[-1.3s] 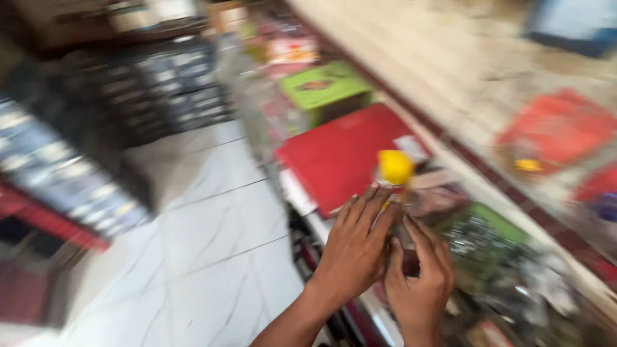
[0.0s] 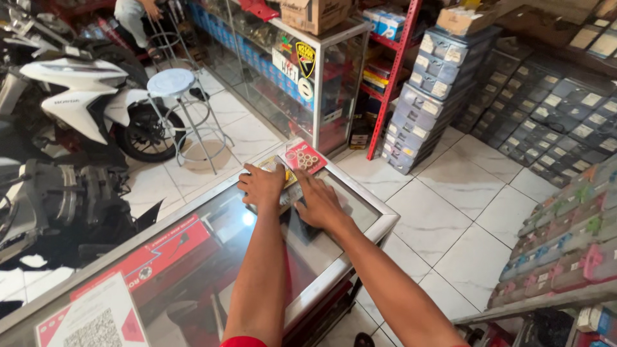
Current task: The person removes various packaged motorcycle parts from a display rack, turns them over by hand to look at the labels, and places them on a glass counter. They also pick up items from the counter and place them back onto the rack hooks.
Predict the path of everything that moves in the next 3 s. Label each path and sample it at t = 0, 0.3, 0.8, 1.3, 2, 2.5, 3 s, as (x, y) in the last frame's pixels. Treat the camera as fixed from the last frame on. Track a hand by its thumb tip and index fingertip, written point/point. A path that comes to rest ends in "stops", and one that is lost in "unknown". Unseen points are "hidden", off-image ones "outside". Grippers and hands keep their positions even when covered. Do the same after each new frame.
yellow and black packaged motorcycle part: (286, 187) (286, 191) (345, 180) (552, 220) outside outside hidden
left hand: (281, 166)/(246, 166) (282, 180)/(258, 184) (351, 196)/(327, 157) (562, 188)/(559, 181) outside unknown
right hand: (296, 205)/(298, 168) (289, 209)/(294, 175) (354, 211)/(364, 180) (539, 254)/(575, 227) outside unknown

